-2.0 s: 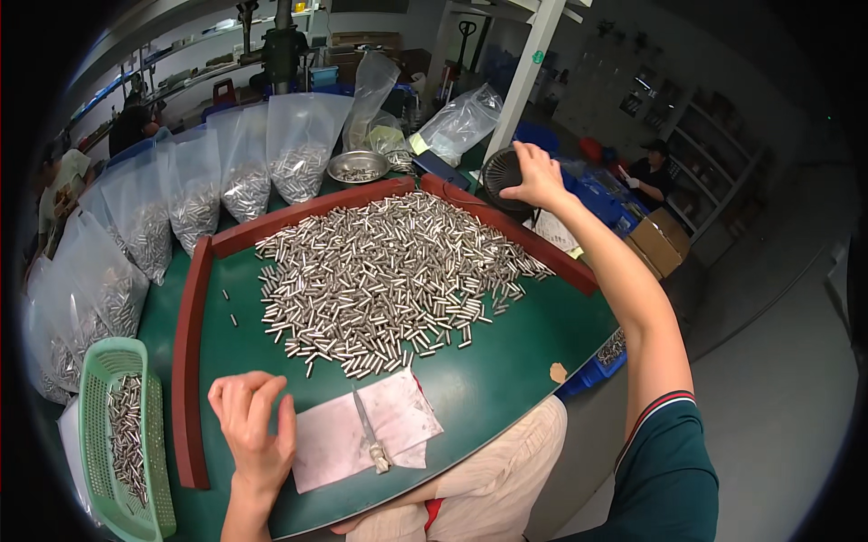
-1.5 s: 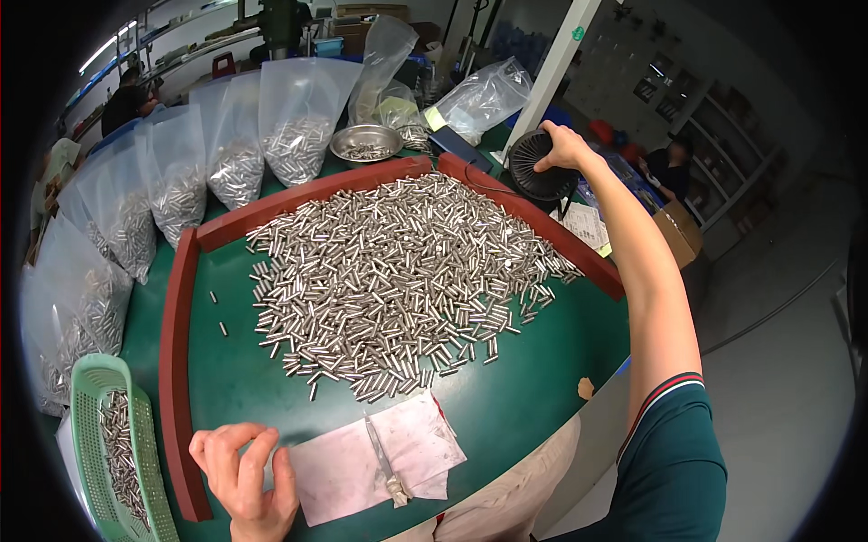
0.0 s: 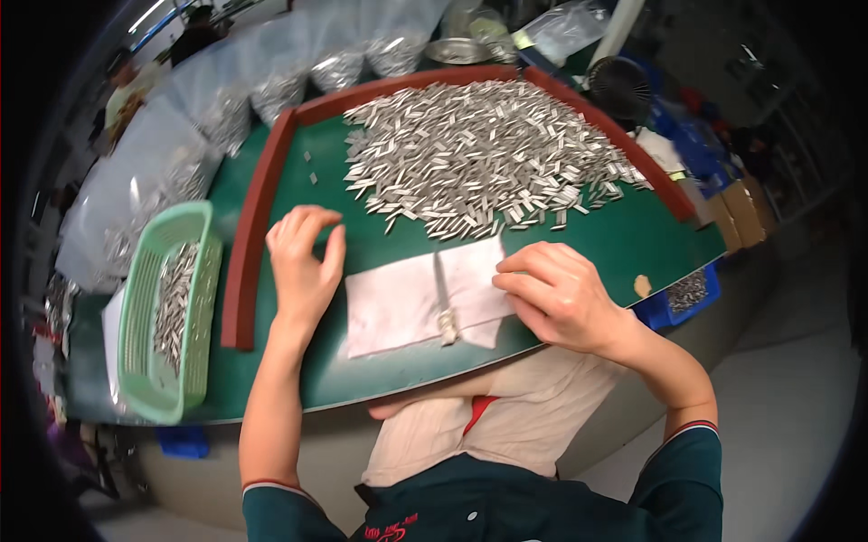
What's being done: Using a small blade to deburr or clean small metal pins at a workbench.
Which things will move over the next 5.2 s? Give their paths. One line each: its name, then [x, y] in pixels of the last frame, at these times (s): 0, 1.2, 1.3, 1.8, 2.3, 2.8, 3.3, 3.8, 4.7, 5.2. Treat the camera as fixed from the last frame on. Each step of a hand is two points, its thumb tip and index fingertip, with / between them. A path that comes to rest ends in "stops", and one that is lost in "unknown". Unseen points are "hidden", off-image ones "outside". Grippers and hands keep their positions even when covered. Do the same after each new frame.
small blade with wrapped handle: [443, 299] [441, 261] [428, 260] [458, 242] [482, 229] [472, 226] [458, 233] [441, 243] [448, 243] [448, 243]
left hand: [337, 232]/[335, 222] [387, 230]/[379, 228] [382, 232]/[376, 232] [375, 236]/[372, 233] [340, 242]/[342, 238] [328, 232]/[330, 225] [383, 248]/[383, 242] [385, 254]/[389, 250] [387, 256]/[389, 255] [378, 243]/[393, 246]
right hand: [518, 296]/[505, 283] [446, 271]/[428, 278] [432, 266]/[427, 282] [473, 186]/[489, 232] [455, 310]/[489, 292] [449, 305]/[472, 288] [480, 240]/[485, 236] [460, 174]/[474, 213] [472, 176]/[485, 215] [472, 171]/[485, 212]

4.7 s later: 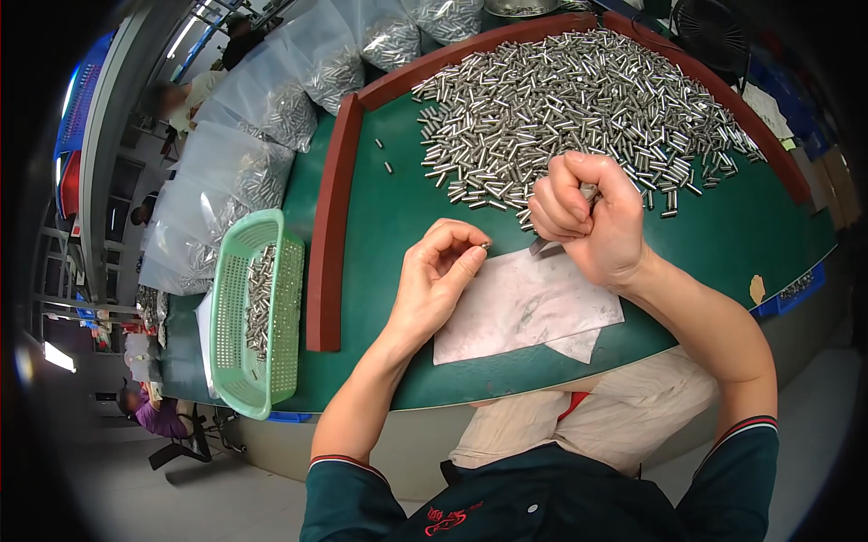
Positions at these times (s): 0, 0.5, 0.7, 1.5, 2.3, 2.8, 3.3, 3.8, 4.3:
small blade with wrapped handle: [545, 241] [544, 240] [547, 239] [549, 243] [532, 264] [529, 264] [528, 265] [527, 266] hidden
small metal pin: [486, 245] [475, 245] [471, 240] [477, 242] [511, 272] stops
left hand: [479, 251]/[481, 249] [466, 237]/[486, 238] [469, 241]/[486, 235] [474, 247]/[484, 237] [503, 279]/[498, 274] stops
right hand: [567, 160]/[587, 210] [566, 152]/[587, 205] [567, 149]/[588, 201] [569, 152]/[589, 205] [554, 177]/[569, 234] [552, 178]/[567, 231] unknown

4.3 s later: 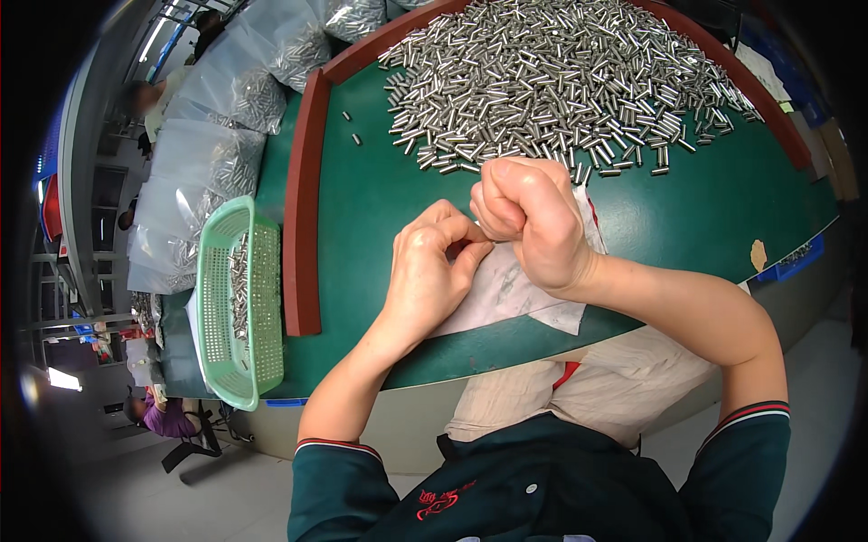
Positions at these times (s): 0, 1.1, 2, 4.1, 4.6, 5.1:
small metal pin: hidden hidden [455, 208] [487, 244] stops
left hand: [481, 244]/[477, 240] [411, 170]/[422, 187] [445, 211]/[454, 203] [477, 250]/[465, 252] unknown
right hand: [497, 181]/[517, 224] [507, 152]/[534, 195] [510, 140]/[536, 189] [523, 147]/[544, 202] stops

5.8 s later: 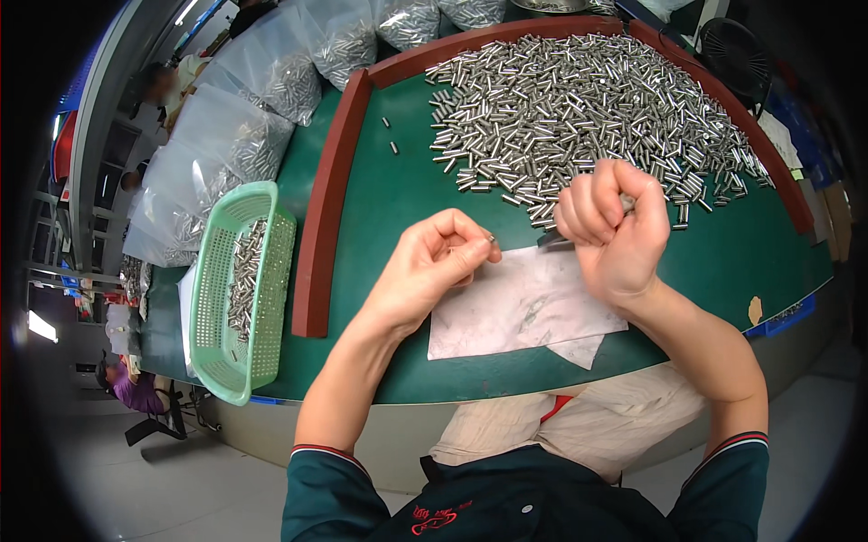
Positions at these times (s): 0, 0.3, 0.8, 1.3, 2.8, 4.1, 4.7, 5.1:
small blade with wrapped handle: [555, 238] [565, 232] [569, 231] [570, 233] [547, 260] [585, 212] [563, 257] [560, 259]
small metal pin: hidden hidden [510, 212] [485, 215] [522, 267] hidden hidden hidden
small metal pin: hidden hidden hidden hidden hidden [545, 224] [526, 265] [524, 266]
left hand: [482, 240]/[481, 243] [449, 188]/[470, 206] [504, 215]/[497, 215] [483, 208]/[491, 208] [513, 270]/[501, 269] [532, 231]/[523, 223] [510, 272]/[500, 270] [508, 273]/[501, 270]
right hand: [612, 166]/[615, 218] [618, 163]/[622, 205] [616, 153]/[622, 207] [613, 164]/[622, 209] [584, 191]/[589, 233] [638, 142]/[640, 183] [595, 174]/[605, 225] unknown

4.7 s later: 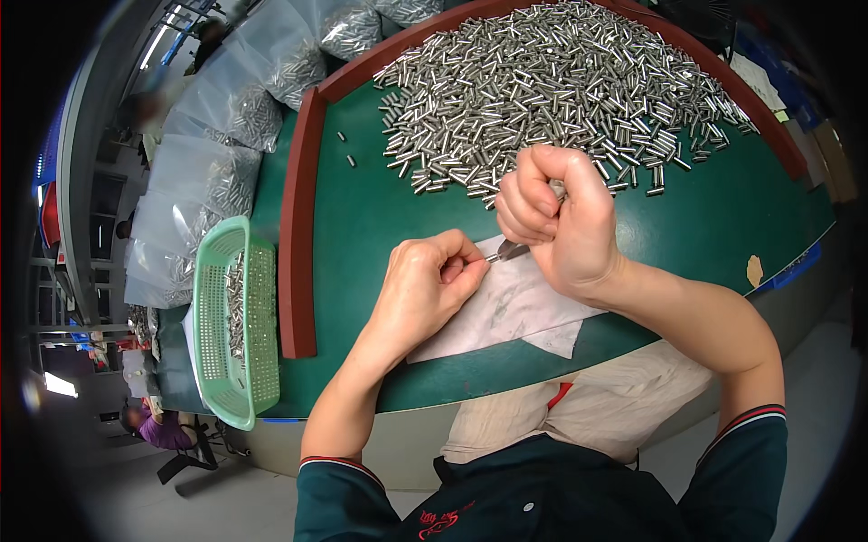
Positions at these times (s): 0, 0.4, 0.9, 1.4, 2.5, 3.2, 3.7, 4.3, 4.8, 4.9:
small blade with wrapped handle: [513, 248] [511, 250] [508, 253] [503, 257] [531, 204] [517, 254] stops
small metal pin: hidden hidden hidden hidden [511, 216] [496, 262] [495, 261] [497, 258] [453, 224] [448, 220]
left hand: [475, 267]/[465, 267] [473, 268]/[466, 267] [475, 267]/[466, 267] [478, 265]/[469, 270] [498, 226]/[491, 213] [482, 271]/[472, 267] [482, 271]/[472, 267] [485, 266]/[476, 266] [442, 217]/[461, 217] [434, 211]/[459, 215]

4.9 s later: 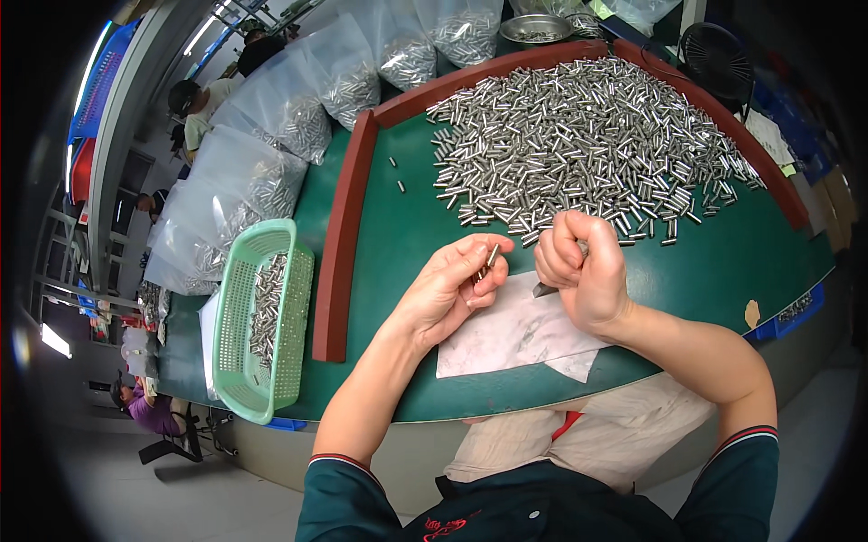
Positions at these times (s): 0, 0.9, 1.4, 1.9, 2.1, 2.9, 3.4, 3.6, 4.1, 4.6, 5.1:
small blade with wrapped handle: [545, 287] [556, 308] [565, 271] hidden hidden hidden hidden hidden hidden hidden hidden
large pile of metal pins: [579, 142] [579, 142] [579, 142] [579, 142] [589, 146] [582, 147] [568, 156] [562, 160] [548, 160] [552, 165] [548, 173]
left hand: [482, 245]/[501, 252] [246, 286]/[239, 285] [539, 388]/[532, 297] [552, 157]/[536, 116] [595, 105]/[579, 78] [605, 131]/[595, 115] [521, 169]/[520, 152] [512, 205]/[501, 168] [469, 196]/[435, 152] [512, 158]/[481, 120] [501, 222]/[481, 170]
right hand: [564, 223]/[576, 263] [542, 232]/[567, 266] [579, 170]/[601, 214] [716, 108]/[701, 143] [692, 118]/[683, 138] [615, 164]/[626, 175] [628, 144]/[631, 161] [623, 146]/[629, 162] [620, 155]/[627, 173] [617, 164]/[624, 178] [610, 172]/[620, 188]

